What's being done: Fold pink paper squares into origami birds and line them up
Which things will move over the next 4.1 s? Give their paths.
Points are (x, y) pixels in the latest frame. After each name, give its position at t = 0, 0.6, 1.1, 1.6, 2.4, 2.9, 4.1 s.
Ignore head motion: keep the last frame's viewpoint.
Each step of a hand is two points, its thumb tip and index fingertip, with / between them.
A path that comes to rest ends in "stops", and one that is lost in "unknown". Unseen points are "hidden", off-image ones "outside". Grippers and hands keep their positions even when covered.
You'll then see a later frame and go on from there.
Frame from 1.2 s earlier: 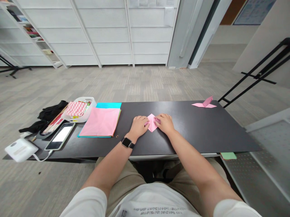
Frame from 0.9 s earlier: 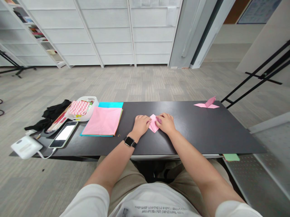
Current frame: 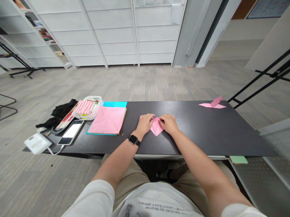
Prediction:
left hand: (154, 120)/(155, 117) (154, 121)/(156, 122) (156, 122)/(156, 123) (156, 123)/(156, 122) (154, 122)/(156, 121) stops

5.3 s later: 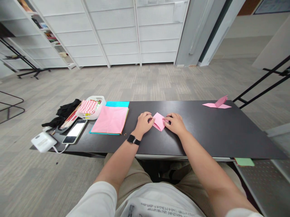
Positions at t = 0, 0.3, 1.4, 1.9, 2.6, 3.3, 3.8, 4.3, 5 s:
left hand: (154, 119)/(153, 121) (153, 121)/(156, 121) (156, 122)/(156, 123) (155, 121)/(156, 121) (154, 120)/(155, 120) (153, 121)/(153, 122) (155, 120)/(155, 119) (151, 120)/(149, 110) (159, 121)/(158, 114)

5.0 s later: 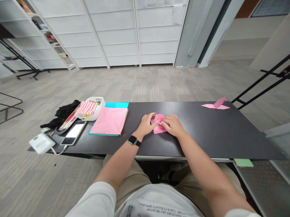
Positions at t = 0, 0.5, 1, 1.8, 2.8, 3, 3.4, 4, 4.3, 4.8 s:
partly folded pink origami paper: (159, 124) (160, 124) (160, 123) (160, 120) (159, 119) (159, 119) (159, 118) (158, 118) (159, 117) (158, 115)
left hand: (158, 122)/(157, 115) (158, 122)/(160, 118) (155, 121)/(154, 111) (151, 118)/(151, 115) (147, 118)/(148, 118) (147, 118)/(148, 117) (146, 119)/(147, 116) (158, 127)/(161, 124) stops
right hand: (161, 122)/(161, 124) (163, 120)/(161, 120) (162, 122)/(160, 121) (164, 122)/(164, 122) (166, 122)/(162, 121) (166, 122)/(163, 121) (166, 123)/(162, 121) (167, 122)/(163, 121) (171, 120)/(167, 119) (172, 118)/(170, 117)

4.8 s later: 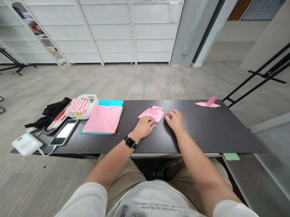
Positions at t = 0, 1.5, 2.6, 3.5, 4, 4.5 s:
partly folded pink origami paper: (153, 113) (155, 112) (155, 112) (153, 119) (154, 118) (150, 113)
left hand: (155, 126)/(156, 121) (155, 125)/(156, 120) (144, 120)/(146, 118) (147, 119)/(148, 119) (149, 121)/(152, 120) (151, 122)/(152, 119)
right hand: (167, 116)/(165, 115) (158, 121)/(155, 118) (159, 121)/(155, 119) (158, 121)/(154, 120) (161, 116)/(157, 115) (155, 122)/(152, 121)

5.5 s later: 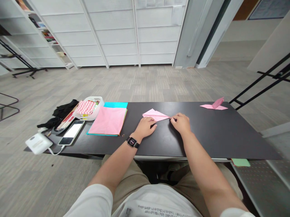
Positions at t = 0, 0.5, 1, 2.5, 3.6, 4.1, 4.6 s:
partly folded pink origami paper: (155, 115) (157, 116) (157, 118) (157, 119) (157, 117) (159, 119) (158, 117)
left hand: (156, 126)/(158, 123) (157, 126)/(158, 124) (146, 118)/(147, 118) (158, 127)/(157, 118) (157, 127)/(157, 122) (156, 127)/(157, 123) (153, 122)/(155, 123)
right hand: (171, 118)/(170, 119) (162, 123)/(160, 124) (162, 123)/(160, 124) (166, 119)/(164, 120) (164, 121)/(161, 120) stops

